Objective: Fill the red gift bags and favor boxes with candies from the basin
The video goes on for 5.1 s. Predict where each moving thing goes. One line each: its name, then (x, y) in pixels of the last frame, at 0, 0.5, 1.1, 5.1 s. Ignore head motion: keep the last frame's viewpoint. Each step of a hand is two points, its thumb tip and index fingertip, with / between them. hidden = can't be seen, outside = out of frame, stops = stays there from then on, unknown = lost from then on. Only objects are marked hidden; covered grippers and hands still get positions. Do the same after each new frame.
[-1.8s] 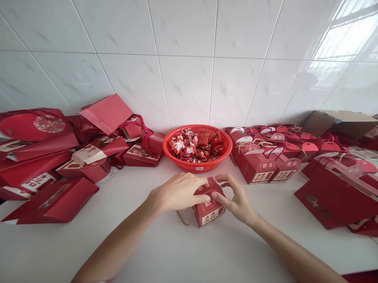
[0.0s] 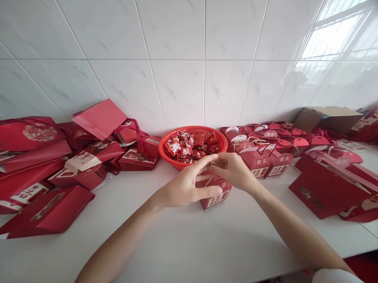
red favor box with twine handles: (214, 191) (216, 187) (221, 186) (297, 160)
left hand: (222, 187)/(222, 155) (215, 183)/(211, 182) (221, 178)/(218, 165) unknown
right hand: (210, 167)/(212, 169) (214, 168)/(217, 170) (221, 163)/(226, 164) (212, 209)/(215, 210)

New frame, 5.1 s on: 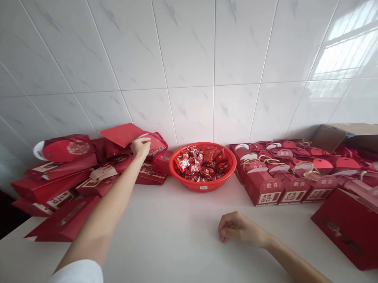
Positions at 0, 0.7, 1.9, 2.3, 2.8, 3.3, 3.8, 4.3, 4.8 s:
red favor box with rounded flaps: hidden (174, 181) (195, 205) (210, 205) (215, 214) (212, 215) stops
crimson satin ribbon: hidden (170, 219) (346, 134) hidden hidden hidden hidden hidden hidden
crimson satin ribbon strip: hidden hidden hidden (180, 174) (180, 174) (180, 174) (184, 183) (187, 191) hidden
right hand: (219, 235)/(222, 237) (220, 196)/(220, 202) (300, 150)/(319, 137) (214, 220)/(222, 225) (227, 231)/(227, 205) (228, 225)/(226, 216) (206, 169)/(207, 170) (204, 172)/(205, 171) (207, 156)/(208, 156)

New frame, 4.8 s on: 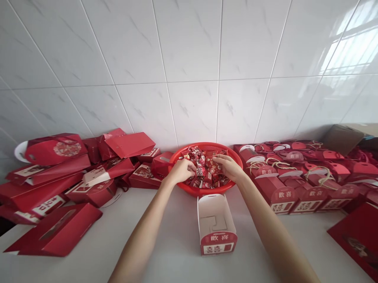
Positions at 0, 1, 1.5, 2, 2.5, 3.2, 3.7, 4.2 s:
handful of wrapped candies: hidden hidden hidden hidden (218, 157) (220, 154) (221, 150) (235, 155)
orange-red wrapped candy: hidden hidden hidden hidden hidden hidden (211, 160) (210, 222)
left hand: (194, 175)/(197, 173) (198, 159)/(195, 159) (202, 159)/(200, 161) (203, 161)/(204, 158) (190, 176)/(196, 172) (213, 181)/(217, 178) (215, 177)/(217, 179) (215, 192)/(218, 189)
right hand: (211, 159)/(212, 158) (211, 163)/(213, 157) (211, 164)/(211, 158) (212, 160)/(214, 156) (220, 154)/(224, 153) (223, 151)/(225, 151) (225, 146)/(227, 144) (237, 147)/(239, 142)

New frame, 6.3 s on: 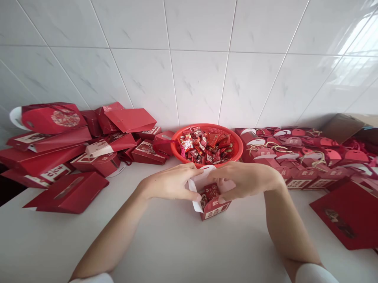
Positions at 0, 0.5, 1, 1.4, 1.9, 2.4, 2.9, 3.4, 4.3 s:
red favor box with rounded flaps: (211, 195) (212, 197) (213, 199) (213, 198) (213, 198) (214, 200) (220, 201) (246, 214) (288, 197)
left hand: (201, 199)/(210, 176) (202, 187)/(204, 188) (201, 189)/(211, 181) (201, 189)/(213, 176) (206, 192)/(211, 177) (216, 202)/(211, 194) (224, 199)/(223, 196) (236, 221)/(240, 200) (233, 223)/(235, 221)

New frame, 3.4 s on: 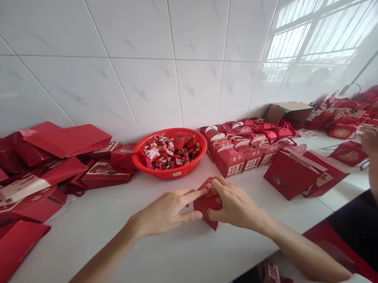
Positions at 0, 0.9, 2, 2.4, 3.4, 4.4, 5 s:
red favor box with rounded flaps: (211, 204) (242, 178) stops
red gift bag with window: (70, 139) (70, 139) (70, 139) (70, 139) (70, 139) (74, 142) (169, 181)
crimson satin ribbon strip: hidden hidden (126, 154) (150, 154) hidden hidden hidden
left hand: (203, 214)/(208, 193) (204, 217)/(208, 214) (124, 158)/(127, 157) (142, 132)/(144, 131) (118, 152)/(117, 148) (57, 143)/(55, 134) (162, 176)/(174, 174)
right hand: (213, 209)/(216, 198) (238, 177)/(249, 175) (200, 182)/(200, 180) (159, 165)/(160, 162) unknown

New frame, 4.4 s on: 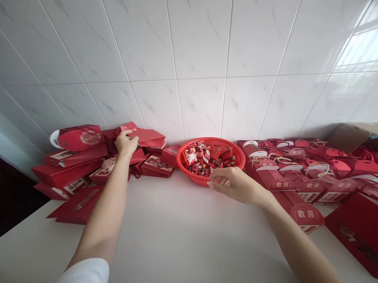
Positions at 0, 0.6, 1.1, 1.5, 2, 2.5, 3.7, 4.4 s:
red gift bag with window: (146, 138) (216, 190) (215, 212) (206, 213) (208, 209) stops
left hand: (137, 137)/(137, 130) (207, 182)/(218, 184) (218, 184)/(223, 174) (196, 216)/(202, 203) (210, 197)/(210, 183) (200, 151)/(200, 152) (202, 158)/(204, 155) (208, 150)/(210, 151)
right hand: (211, 185)/(211, 186) (201, 214)/(212, 195) (230, 200)/(232, 204) (237, 209)/(249, 217) (227, 177)/(234, 187) (222, 153)/(222, 156) (218, 151)/(222, 151) (217, 151)/(221, 152)

